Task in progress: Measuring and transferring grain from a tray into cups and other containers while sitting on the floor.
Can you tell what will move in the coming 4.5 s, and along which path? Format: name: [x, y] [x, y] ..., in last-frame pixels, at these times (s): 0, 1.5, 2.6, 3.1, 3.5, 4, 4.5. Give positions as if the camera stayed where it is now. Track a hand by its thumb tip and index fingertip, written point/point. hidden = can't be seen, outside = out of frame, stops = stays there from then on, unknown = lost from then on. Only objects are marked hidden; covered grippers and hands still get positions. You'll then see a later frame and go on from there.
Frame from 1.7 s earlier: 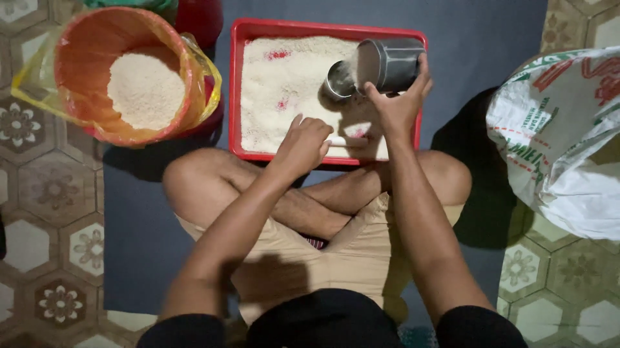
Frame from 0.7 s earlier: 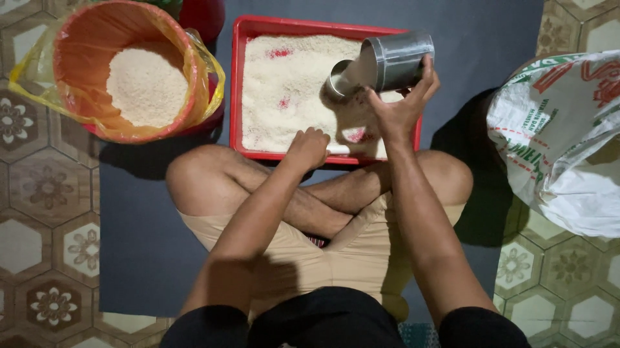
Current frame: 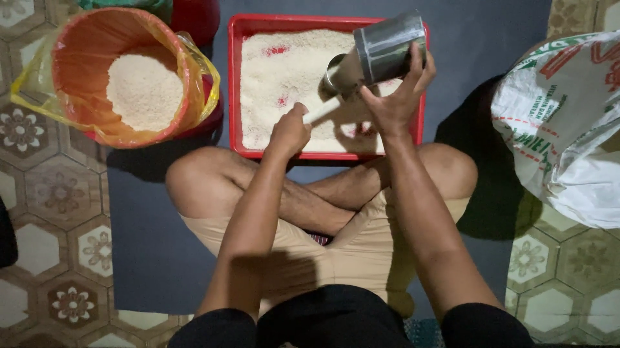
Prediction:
large dark metal can: [389, 49] [407, 87] [470, 76] [405, 79] [377, 97] [382, 94] [405, 112]
short white pipe: [318, 112] [318, 72] [326, 135] [329, 131] [333, 133] [333, 129] [334, 120]
left hand: [307, 128]/[304, 115] [321, 104]/[310, 72] [326, 146]/[337, 125] [317, 134]/[323, 126] [319, 132]/[323, 127] [318, 131]/[321, 122] [319, 128]/[320, 115]
right hand: [362, 84]/[415, 46] [405, 96]/[446, 71] [466, 98]/[528, 73] [393, 92]/[441, 50] [381, 96]/[403, 78] [395, 91]/[408, 83] [597, 71]/outside

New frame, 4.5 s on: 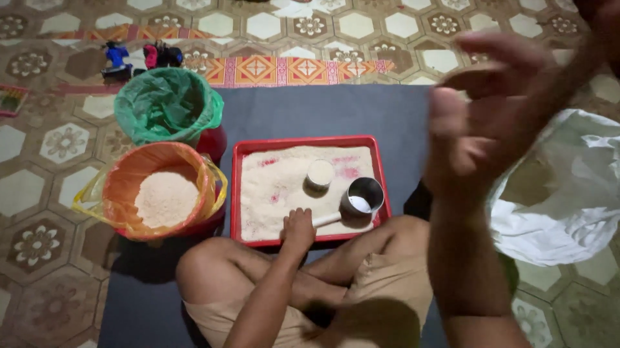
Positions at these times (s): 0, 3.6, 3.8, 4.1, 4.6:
left hand: [309, 229]/[309, 219] [319, 235]/[309, 222] [318, 235]/[310, 225] [310, 227]/[309, 219] [304, 214]/[300, 220]

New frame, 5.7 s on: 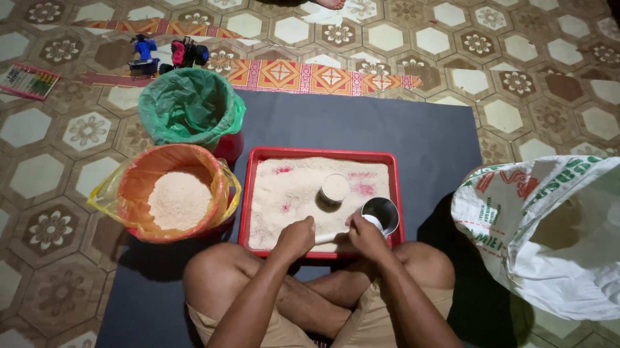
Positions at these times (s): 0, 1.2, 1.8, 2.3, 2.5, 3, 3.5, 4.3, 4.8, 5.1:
short white pipe: [327, 237] [325, 236] [324, 236] [326, 236] [329, 236] [325, 242] [322, 236] [320, 208] [313, 201] [308, 185]
left hand: [311, 232]/[311, 230] [313, 243]/[305, 236] [312, 243]/[304, 237] [314, 241]/[310, 235] [319, 240]/[320, 232] [319, 247]/[317, 236] [317, 240]/[317, 231] [309, 222]/[314, 211] [312, 213]/[310, 205] [309, 204]/[302, 193]
right hand: [351, 231]/[348, 227] [341, 245]/[343, 241] [340, 245]/[342, 235] [341, 224]/[340, 230] [354, 222]/[344, 216] [345, 226]/[343, 223] [343, 228]/[344, 225] [344, 229]/[343, 226] [348, 224]/[348, 221] [374, 193]/[382, 201]

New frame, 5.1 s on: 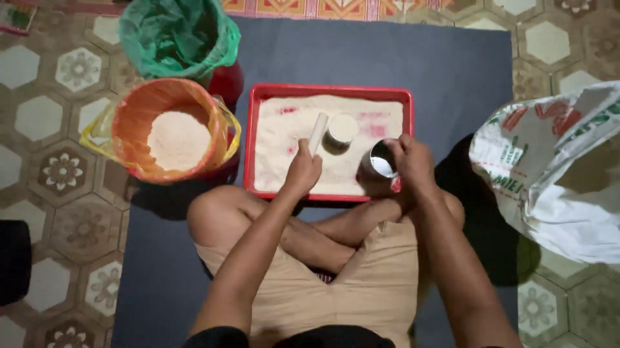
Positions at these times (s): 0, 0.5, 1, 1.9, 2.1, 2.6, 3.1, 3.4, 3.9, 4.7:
small steel measuring cup: [340, 132] [340, 132] [340, 132] [340, 132] [340, 132] [344, 137] [318, 121] [258, 101] [196, 106] [194, 115]
short white pipe: [317, 135] [329, 116] [343, 124] [335, 193] [337, 185] stops
left hand: [317, 155]/[310, 143] [322, 139]/[318, 120] [329, 144]/[336, 120] [330, 198]/[331, 188] [340, 179]/[328, 159] [358, 150]/[331, 123] [328, 130]/[296, 98] [266, 107]/[227, 77] [191, 99]/[158, 93] [177, 104]/[164, 106]
right hand: [386, 144]/[395, 153] [364, 178]/[384, 140] [365, 171]/[388, 137] [368, 165]/[395, 134] [367, 166]/[394, 135] [367, 165]/[395, 136] [370, 164]/[394, 135] [370, 165]/[394, 134] [371, 160]/[397, 129] [372, 159]/[397, 128]

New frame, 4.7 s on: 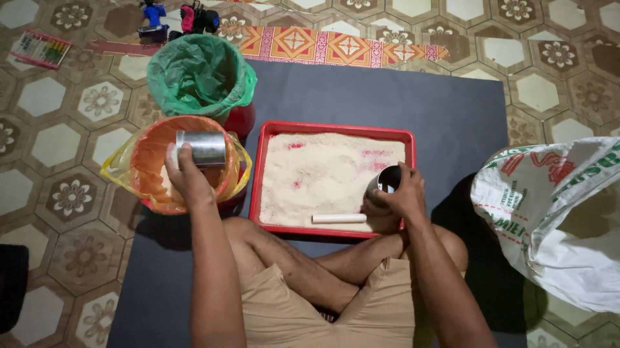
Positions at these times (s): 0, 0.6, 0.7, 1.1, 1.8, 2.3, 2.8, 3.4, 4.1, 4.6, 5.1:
small steel measuring cup: [201, 149] [195, 148] [195, 148] [193, 145] [195, 150] [200, 146] [240, 131] [308, 187] [310, 181] stops
left hand: [184, 138]/[171, 138] [176, 140]/[171, 134] [172, 140]/[172, 137] [165, 140]/[173, 141] [171, 139]/[171, 138] [182, 139]/[181, 134] [229, 124]/[211, 112] [311, 174]/[294, 179] [319, 200]/[294, 168] stops
right hand: [375, 193]/[399, 162] [374, 190]/[400, 160] [375, 190]/[400, 160] [375, 190]/[401, 160] [374, 191]/[399, 160] [375, 190]/[399, 160] [374, 189]/[399, 159] [373, 188]/[398, 157] [387, 166]/[406, 162] [409, 164]/[408, 172] [394, 169]/[435, 146]

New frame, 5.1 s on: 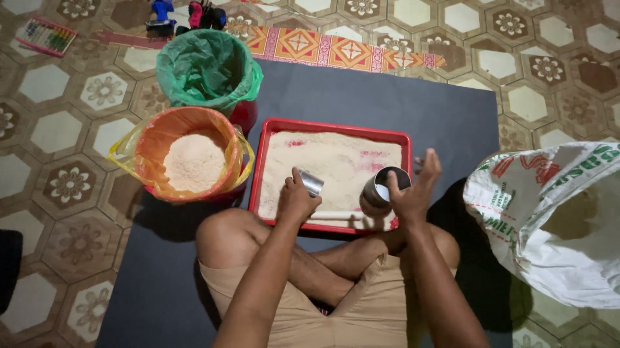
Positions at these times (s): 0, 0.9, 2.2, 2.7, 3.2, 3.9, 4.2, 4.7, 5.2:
right hand: [390, 172]/[430, 150] [368, 194]/[393, 164] [367, 196]/[388, 174] [368, 197]/[387, 177] stops

